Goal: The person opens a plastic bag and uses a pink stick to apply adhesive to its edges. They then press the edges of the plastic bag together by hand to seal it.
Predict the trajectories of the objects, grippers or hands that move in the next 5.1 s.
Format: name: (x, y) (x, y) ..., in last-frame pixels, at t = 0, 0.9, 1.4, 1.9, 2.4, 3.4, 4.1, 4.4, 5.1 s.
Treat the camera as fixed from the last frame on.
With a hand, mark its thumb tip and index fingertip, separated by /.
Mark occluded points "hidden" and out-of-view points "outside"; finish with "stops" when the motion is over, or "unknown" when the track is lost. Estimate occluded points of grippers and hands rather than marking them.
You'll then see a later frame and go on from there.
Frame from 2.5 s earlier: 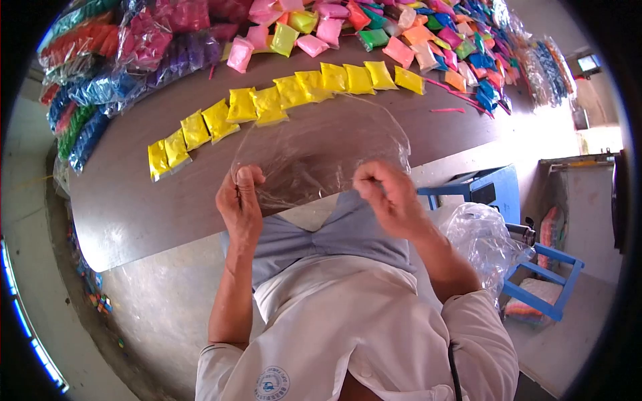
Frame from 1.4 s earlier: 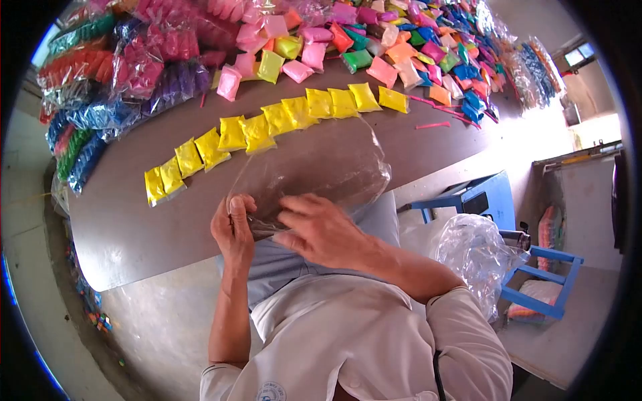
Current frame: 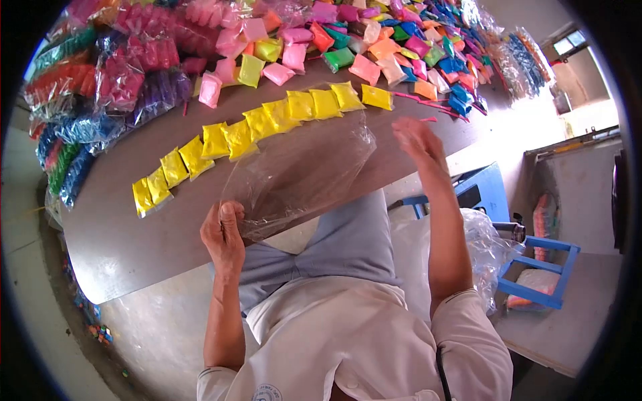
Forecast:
clear plastic bag: (299, 175) (325, 184) (343, 191) (354, 187) (361, 190) (337, 191) (355, 167) (357, 165) (354, 161)
pink stick: (427, 119) (427, 119) (427, 119) (427, 119) (427, 119) (427, 119) (413, 122) (413, 127) (406, 155)
left hand: (226, 202)/(238, 210) (248, 209)/(242, 204) (254, 208)/(251, 201) (281, 188)/(281, 183) (291, 203)/(291, 197) (295, 163)/(287, 196) (282, 165)/(278, 193) (286, 165)/(281, 194) (292, 169)/(283, 194)
right hand: (401, 133)/(396, 122) (400, 154)/(407, 159) (415, 170)/(424, 184) (416, 204)/(412, 189) (417, 201)/(430, 164) (400, 216)/(411, 186) (423, 131)/(424, 116) (426, 137)/(426, 138) (392, 161)/(398, 163)

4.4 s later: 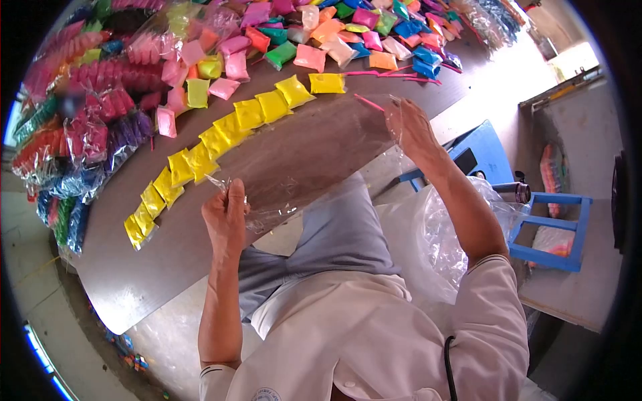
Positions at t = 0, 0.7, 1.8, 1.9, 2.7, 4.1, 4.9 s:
pink stick: (372, 104) (360, 138) (349, 163) (347, 161) (337, 175) (330, 173) (334, 160)
left hand: (237, 179)/(242, 207) (247, 180)/(246, 206) (253, 183)/(248, 208) (253, 184)/(248, 210) stops
right hand: (388, 112)/(390, 113) (345, 149)/(353, 149) (336, 164)/(337, 160) (338, 158)/(340, 155) (333, 164)/(332, 164) (324, 167)/(325, 166) (328, 152)/(331, 155)

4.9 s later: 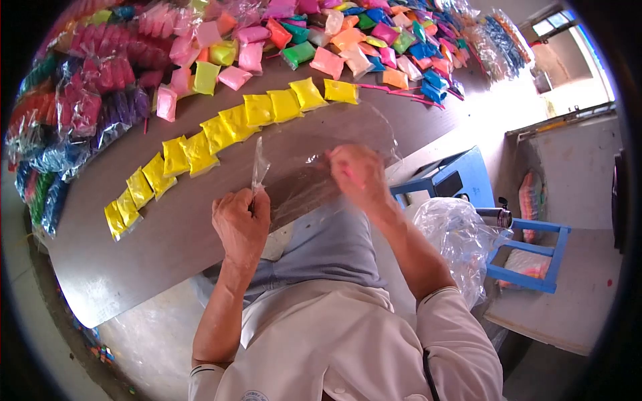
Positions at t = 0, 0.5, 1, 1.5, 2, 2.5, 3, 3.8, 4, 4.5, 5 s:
clear plastic bag: (316, 160) (317, 159) (320, 164) (313, 175) (316, 184) (330, 170) (350, 176) (328, 181) stops
pink stick: (344, 170) (363, 158) (407, 121) (381, 112) (406, 197) (393, 191) (416, 227) (361, 176) (364, 172) (360, 186) (367, 175)
left hand: (261, 188)/(252, 209) (259, 191)/(251, 213) (256, 193)/(244, 212) (243, 193)/(232, 205) (261, 196)/(250, 192) (261, 190)/(256, 185) (277, 210)/(278, 202) (278, 204)/(274, 200) (278, 205)/(274, 203) stops
right hand: (336, 161)/(340, 164) (350, 148)/(351, 148) (382, 116)/(378, 114) (359, 116)/(359, 121) (377, 182)/(384, 179) (373, 183)/(374, 182) (390, 216)/(390, 211) (358, 168)/(359, 164) (351, 169)/(353, 163) (352, 170)/(354, 171) (360, 161)/(360, 162)

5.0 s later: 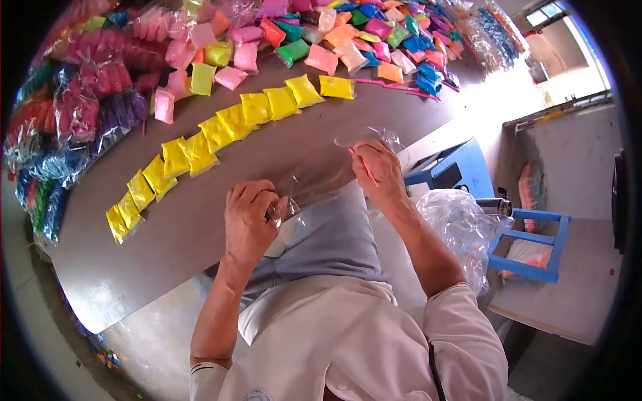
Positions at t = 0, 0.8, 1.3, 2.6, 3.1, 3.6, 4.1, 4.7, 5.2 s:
clear plastic bag: (326, 175) (321, 180) (318, 161) (265, 171) (270, 181) (290, 175) (293, 173) (311, 155) (311, 149)
pink stick: (365, 168) (359, 175) (440, 107) (389, 96) stops
left hand: (280, 204)/(273, 204) (279, 205)/(273, 204) (259, 194)/(257, 202) (195, 197)/(213, 216) (216, 206)/(228, 224) (221, 204)/(232, 219) (230, 205)/(233, 217) (262, 198)/(252, 198) (259, 201)/(251, 196)
right hand: (358, 155)/(358, 156) (350, 164)/(350, 164) (429, 94)/(422, 101) (399, 86)/(399, 111) (303, 206)/(289, 176) (315, 228)/(312, 221) (306, 215)/(300, 211) (312, 207)/(309, 192) (310, 197)/(307, 189)

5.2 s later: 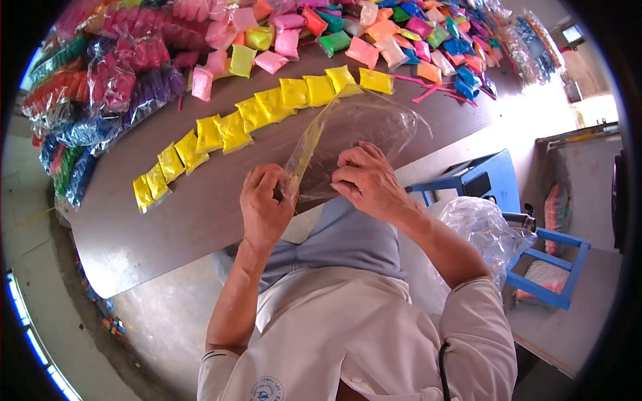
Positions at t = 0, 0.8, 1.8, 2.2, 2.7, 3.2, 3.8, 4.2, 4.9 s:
clear plastic bag: (346, 138) (327, 140) (333, 135) (338, 137) (334, 138) (333, 145) (335, 149) (334, 147) (331, 139)
left hand: (290, 184)/(283, 178) (273, 157)/(275, 173) (276, 163)/(275, 172) (276, 162)/(275, 173) (276, 164)/(274, 173) (275, 166)/(274, 174) (274, 167)/(275, 176) stops
right hand: (340, 186)/(339, 178) (325, 148)/(328, 150) (331, 184)/(324, 172) (334, 182)/(333, 176) (334, 182)/(328, 178) (336, 186)/(327, 172) (340, 190)/(343, 182) (341, 192)/(332, 183) (335, 174)/(340, 170)

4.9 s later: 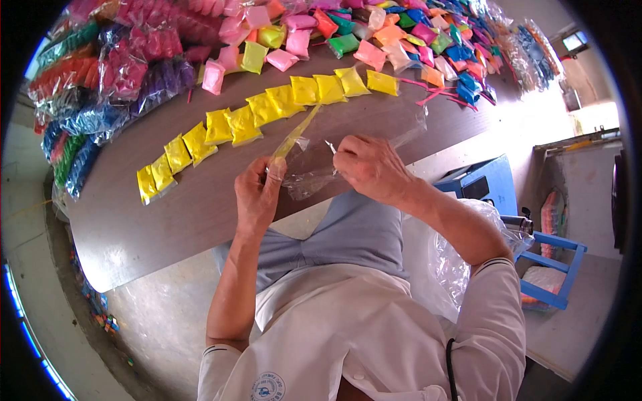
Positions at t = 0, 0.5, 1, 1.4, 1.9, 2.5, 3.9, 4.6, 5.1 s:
clear plastic bag: (341, 135) (355, 152) (358, 146) (357, 158) (359, 161) (357, 156) (360, 160) (355, 144) (347, 136)
left hand: (280, 160)/(281, 171) (298, 170)/(292, 173) (303, 177)/(296, 177) (303, 180)/(297, 182) (303, 178)/(297, 180) (303, 181)/(296, 182) (303, 181)/(296, 183) (301, 173)/(293, 180) (297, 171)/(287, 180)
right hand: (343, 169)/(349, 166) (361, 185)/(363, 174) (353, 183)/(356, 179) (352, 177)/(357, 173) (352, 172)/(361, 165) (353, 174)/(359, 168) (355, 184)/(358, 173) (353, 166)/(351, 168) (344, 165)/(349, 171)

